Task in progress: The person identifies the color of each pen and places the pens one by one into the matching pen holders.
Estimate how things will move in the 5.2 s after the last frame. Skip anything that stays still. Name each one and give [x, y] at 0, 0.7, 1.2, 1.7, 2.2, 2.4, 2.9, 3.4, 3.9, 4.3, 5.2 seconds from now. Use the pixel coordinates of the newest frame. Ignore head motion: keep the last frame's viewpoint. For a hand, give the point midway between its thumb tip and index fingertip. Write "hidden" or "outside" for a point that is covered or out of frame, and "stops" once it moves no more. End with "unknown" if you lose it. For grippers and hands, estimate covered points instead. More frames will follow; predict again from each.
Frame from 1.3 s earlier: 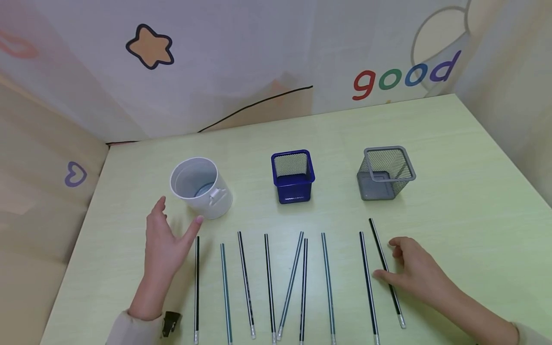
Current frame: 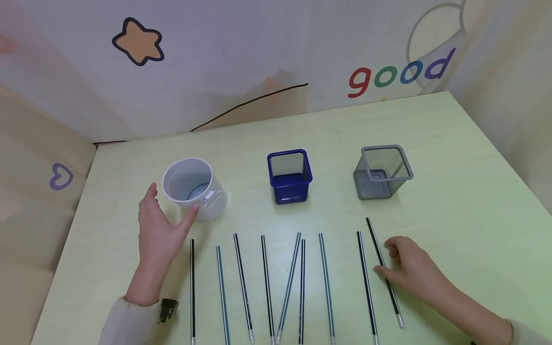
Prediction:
left hand: [185, 195] [190, 190] [190, 189] [189, 188] stops

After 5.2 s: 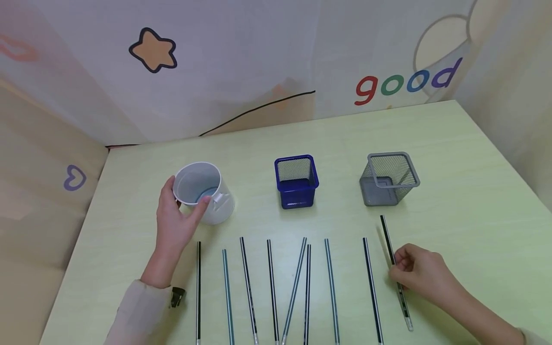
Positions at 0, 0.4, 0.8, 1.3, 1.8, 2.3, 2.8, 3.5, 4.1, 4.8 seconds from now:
black pencil: [396, 271] [398, 267] [400, 263] [400, 258] [399, 252] [393, 249] [389, 241] [378, 239] [368, 239] [352, 237]
right hand: [390, 261] [392, 259] [395, 256] [395, 250] [393, 245] [387, 242] [384, 236] [373, 237] [364, 236] [350, 235]

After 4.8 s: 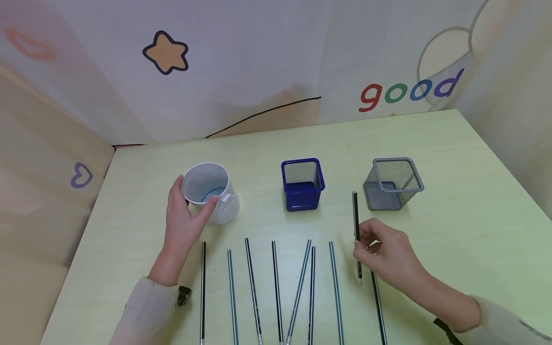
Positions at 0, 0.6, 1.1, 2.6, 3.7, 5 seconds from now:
black pencil: [357, 239] [343, 237] [332, 232] [286, 223] [262, 198] [239, 172]
right hand: [355, 237] [342, 236] [331, 232] [286, 224] [261, 204] [239, 174]

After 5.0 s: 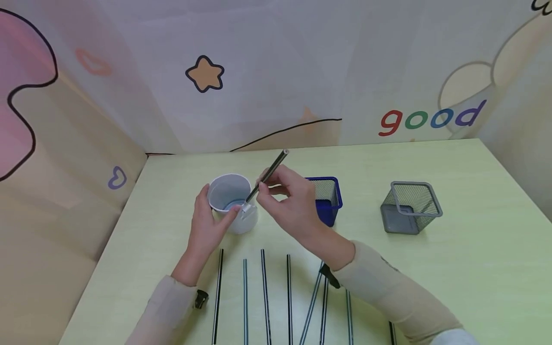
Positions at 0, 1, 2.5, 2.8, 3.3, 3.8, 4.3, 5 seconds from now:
black pencil: [264, 181] [256, 187] [251, 197] [249, 199] [245, 202] stops
right hand: [264, 183] [259, 186] [257, 194] [255, 196] [252, 199] stops

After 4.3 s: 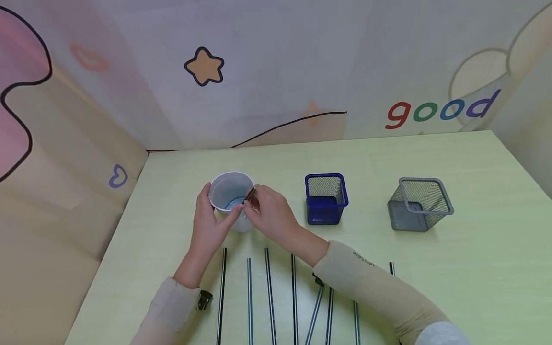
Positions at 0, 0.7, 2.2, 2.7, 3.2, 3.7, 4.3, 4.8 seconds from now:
right hand: [253, 200] [255, 200] [271, 209] [282, 214] [287, 225] [289, 235] [292, 246] [295, 258]

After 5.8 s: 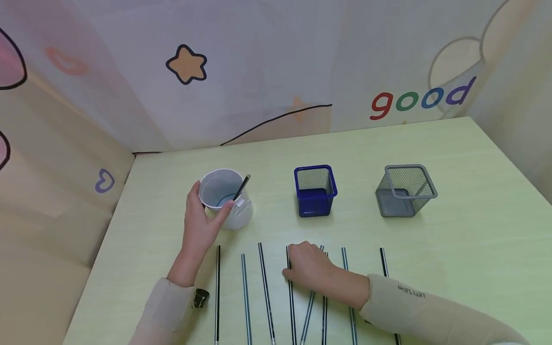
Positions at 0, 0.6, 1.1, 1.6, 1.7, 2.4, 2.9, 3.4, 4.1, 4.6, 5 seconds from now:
black pencil: [291, 297] [293, 297] [297, 297] [297, 296] [297, 296] [296, 293] [298, 288] [295, 279] [290, 270] [287, 266] [285, 263]
right hand: [292, 263] [293, 265] [294, 268] [293, 270] [294, 270] [292, 267] [291, 259] [290, 252] [287, 245] [287, 242] [285, 240]

